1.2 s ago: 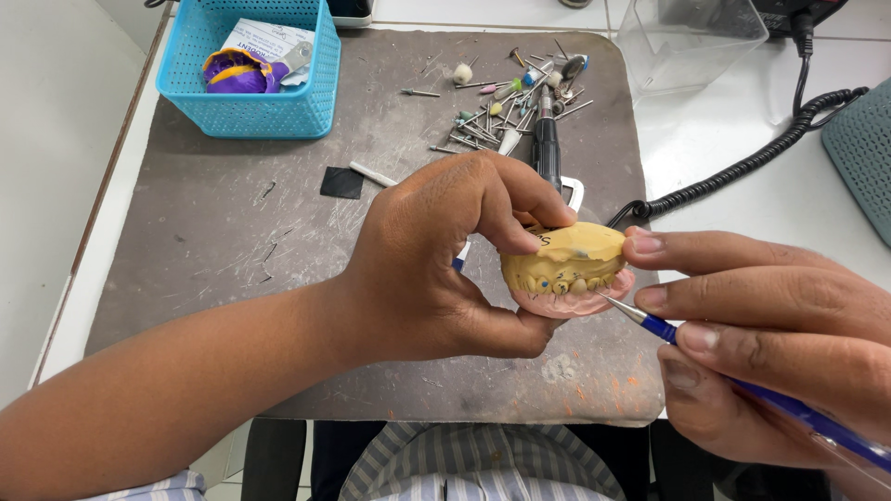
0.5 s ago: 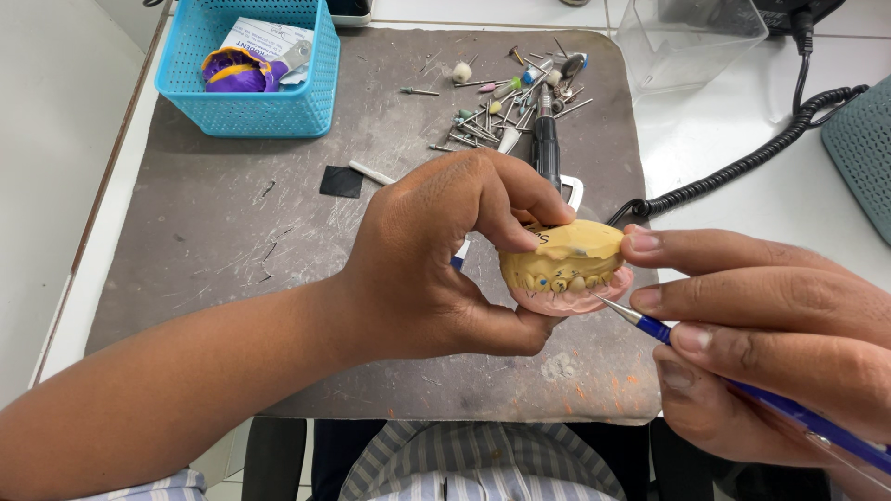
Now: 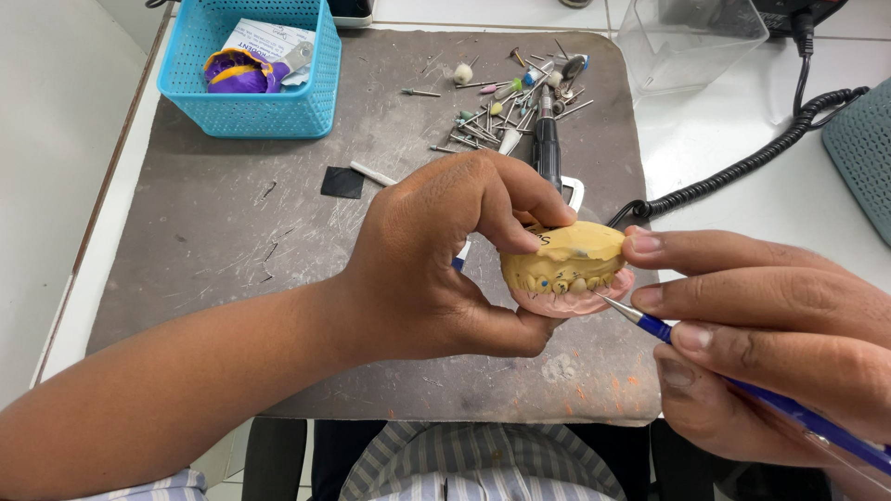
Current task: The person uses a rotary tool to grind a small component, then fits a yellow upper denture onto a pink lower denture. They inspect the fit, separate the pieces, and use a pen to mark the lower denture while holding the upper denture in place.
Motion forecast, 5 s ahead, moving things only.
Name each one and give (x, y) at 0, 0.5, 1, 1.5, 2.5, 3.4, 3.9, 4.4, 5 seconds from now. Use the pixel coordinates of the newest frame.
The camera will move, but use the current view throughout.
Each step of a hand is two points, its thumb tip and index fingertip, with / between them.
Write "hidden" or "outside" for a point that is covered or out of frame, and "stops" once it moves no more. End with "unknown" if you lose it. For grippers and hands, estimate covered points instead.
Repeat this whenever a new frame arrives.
blue mechanical pen: (752, 388) (750, 390) (779, 328) (764, 349) (731, 377) (727, 375) (724, 380) (722, 390) (726, 377)
left hand: (568, 321)/(516, 249) (566, 320)/(514, 248) (555, 327)/(513, 236) (558, 298)/(571, 217) (573, 299)/(578, 223) (571, 299)/(575, 227) (566, 296)/(576, 222) (566, 300)/(568, 227) (569, 305)/(573, 230)
right hand: (644, 366)/(685, 315) (650, 376)/(693, 323) (732, 318)/(748, 283) (702, 328)/(733, 296) (629, 350)/(667, 309) (624, 345)/(662, 307) (622, 360)/(663, 316) (625, 371)/(654, 321) (626, 344)/(666, 308)

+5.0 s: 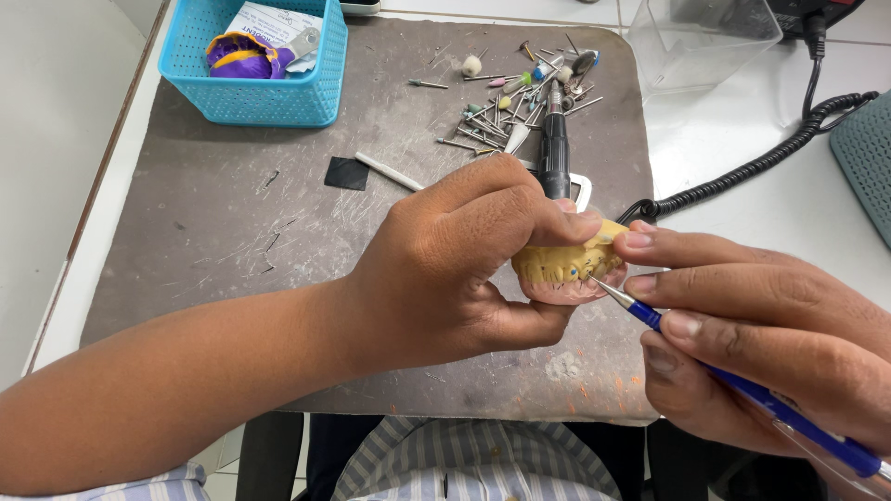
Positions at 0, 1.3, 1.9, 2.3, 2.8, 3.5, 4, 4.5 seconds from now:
blue mechanical pen: (738, 380) (806, 265) (776, 300) (744, 354) (736, 349) (741, 350) stops
left hand: (578, 304)/(588, 228) (555, 259)/(568, 185) (567, 277)/(577, 203) (582, 301)/(584, 228) (581, 294)/(596, 231) (582, 294)/(587, 237) stops
right hand: (634, 345)/(679, 310) (710, 223)/(728, 209) (707, 261)/(740, 233) (669, 334)/(701, 331) (662, 323)/(702, 314) (658, 322)/(690, 318) (660, 337)/(687, 322) (661, 337)/(698, 322)

